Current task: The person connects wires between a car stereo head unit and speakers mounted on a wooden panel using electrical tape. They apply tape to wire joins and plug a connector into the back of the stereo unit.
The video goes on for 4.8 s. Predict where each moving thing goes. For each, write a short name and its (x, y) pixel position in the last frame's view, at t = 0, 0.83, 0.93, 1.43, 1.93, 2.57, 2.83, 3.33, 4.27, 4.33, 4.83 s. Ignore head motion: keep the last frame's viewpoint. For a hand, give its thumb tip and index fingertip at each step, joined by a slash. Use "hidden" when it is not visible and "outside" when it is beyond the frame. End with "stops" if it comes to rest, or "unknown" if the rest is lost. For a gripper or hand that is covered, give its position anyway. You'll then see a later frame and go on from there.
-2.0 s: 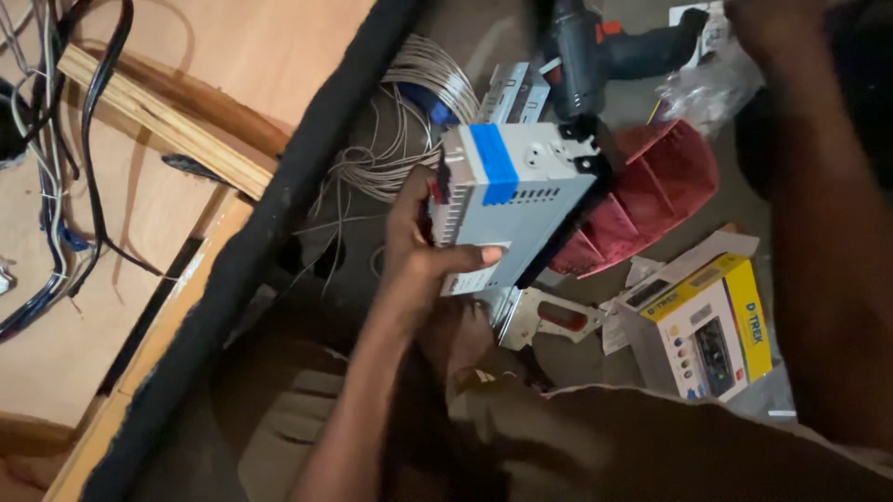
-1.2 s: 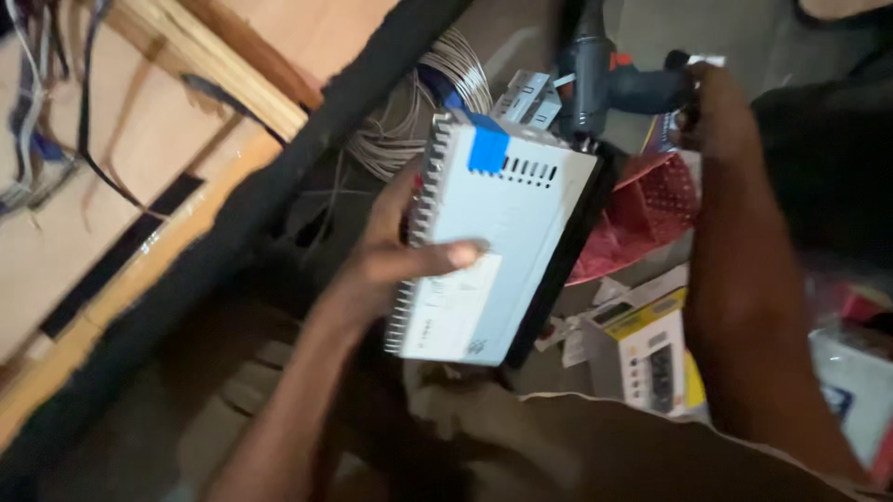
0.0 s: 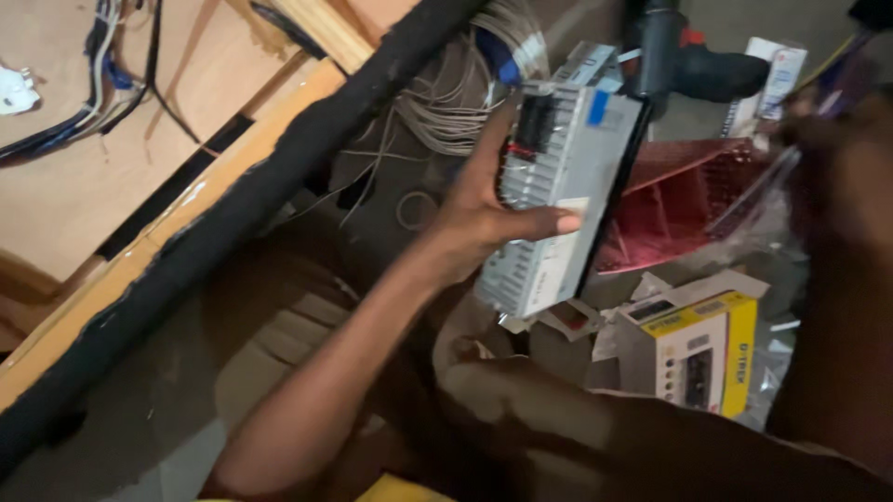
silver car stereo with blue tape: (561, 198) (535, 207) (525, 199) (517, 175) (512, 184) (509, 191) (517, 195) (515, 201) (514, 184) (512, 185) (521, 188)
wiring connector with red, yellow and blue wires: (795, 139) (639, 119) (630, 115) (667, 138) (603, 137) (608, 182) (600, 170) (583, 159) (595, 41) (590, 43) (617, 65)
wiring connector with purple, green and white wires: (830, 98) (691, 115) (703, 144) (758, 183) (762, 166) (766, 147) (768, 140) (584, 219) (682, 112) (675, 119) (642, 129)
clear plastic bag: (760, 195) (819, 213) stops
left hand: (571, 223)/(533, 97) (459, 125)/(515, 121) (452, 109)/(487, 91) (451, 96)/(487, 96) (482, 99)/(499, 113) (504, 116)/(470, 95) (508, 127)/(465, 112) (510, 137)/(479, 122) (471, 111)/(495, 96) (474, 109)/(499, 94) (483, 99)/(529, 130)
right hand: (796, 132)/(781, 135) (638, 150)/(642, 160) (662, 182)/(656, 168) (692, 187)/(674, 165) (637, 196)/(647, 188) (676, 272)/(634, 206) (640, 232)/(615, 191) (615, 206)/(605, 177) (687, 148)/(686, 109) (673, 159)/(685, 110) (658, 160)/(662, 128)

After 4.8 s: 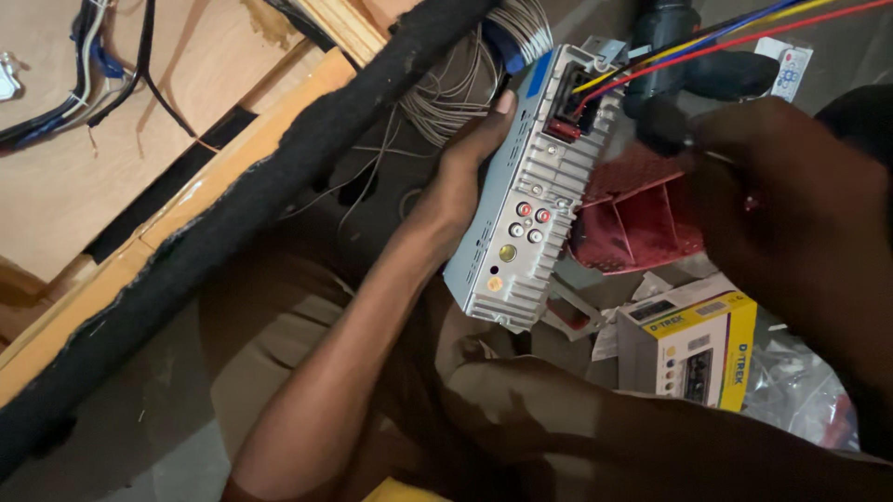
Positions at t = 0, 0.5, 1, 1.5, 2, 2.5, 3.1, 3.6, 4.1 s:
silver car stereo with blue tape: (537, 188) (546, 195) (568, 162) (580, 173) (595, 215) (567, 227) (563, 219) (554, 187) (619, 184)
wiring connector with red, yellow and blue wires: (642, 66) (688, 140) (713, 185) (728, 233) (747, 254) (724, 250) (717, 241) (643, 25) outside
wiring connector with purple, green and white wires: (673, 132) (639, 163) (707, 164) (701, 198) (711, 226) (689, 223) (674, 210) (688, 27) outside
left hand: (505, 96)/(544, 129) (531, 118)/(506, 108) (527, 169)/(510, 68) (530, 176)/(553, 126) (560, 215)/(572, 160) (543, 226)/(550, 170) (528, 200)/(536, 159) (499, 159)/(518, 140) (374, 72)/(487, 95)
right hand: (687, 164)/(694, 132) (679, 180)/(673, 162) (718, 202)/(719, 156) (709, 220)/(713, 177) (710, 243)/(712, 230) (695, 235)/(690, 226) (668, 220)/(673, 207) (731, 201)/(766, 158) (699, 229)/(679, 173)

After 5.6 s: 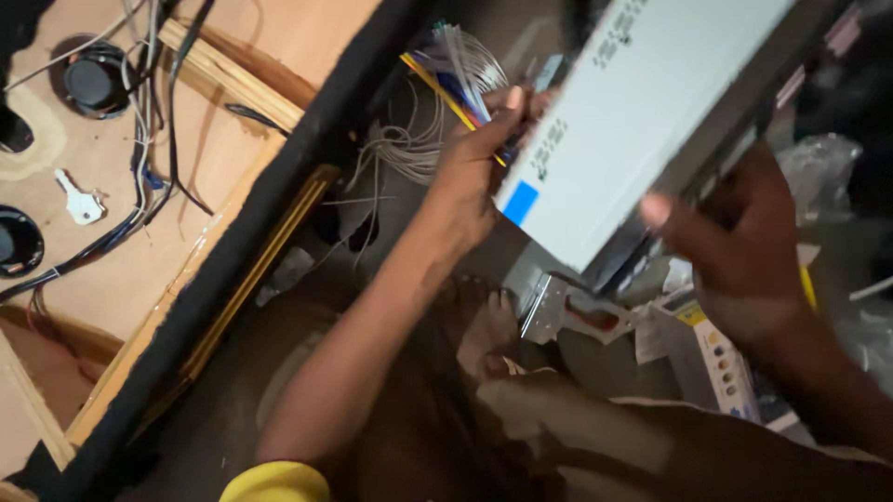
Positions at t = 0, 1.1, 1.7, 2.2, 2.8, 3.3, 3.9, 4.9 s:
silver car stereo with blue tape: (663, 119) (457, 201) (458, 197) (413, 164) (359, 105) (401, 124) (471, 111) (467, 57)
wiring connector with red, yellow and blue wires: (453, 109) (319, 14) (317, 4) (226, 6) outside outside outside outside
wiring connector with purple, green and white wires: (467, 84) (408, 87) (410, 86) outside outside outside outside outside
left hand: (511, 98)/(527, 94) (452, 39)/(483, 35) (459, 45)/(487, 45) (416, 161)/(425, 164) (392, 191)/(382, 145) (385, 198)/(368, 148) (407, 225)/(420, 199) (447, 336)/(445, 293)
right hand: (634, 225)/(669, 157) (561, 253)/(541, 247) (562, 244)/(547, 230) (558, 188)/(527, 191) (524, 147)/(511, 99) (515, 140)/(514, 116) (512, 116)/(512, 85) (495, 236)/(485, 227)

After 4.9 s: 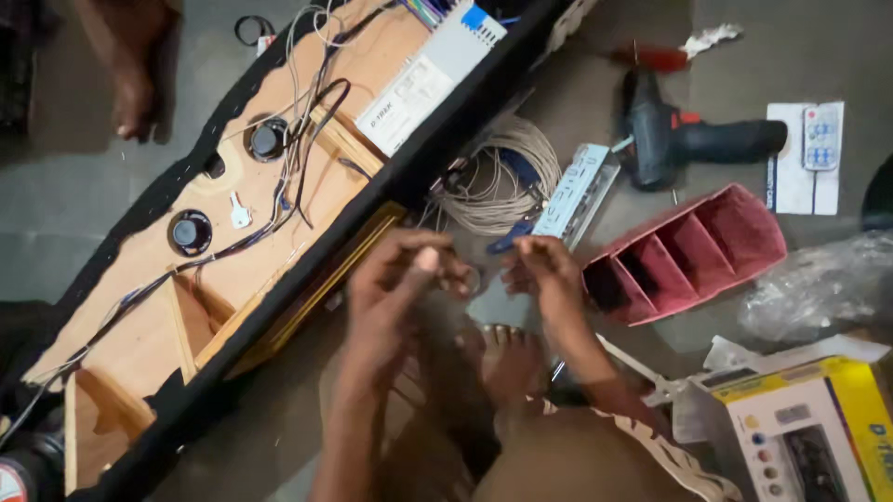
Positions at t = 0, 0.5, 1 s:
wiring connector with purple, green and white wires: (435, 10) (449, 8) (457, 7)
left hand: (432, 256)/(444, 237) outside outside
right hand: (523, 241)/(518, 236) (507, 214)/(502, 209) (501, 206)/(495, 207)

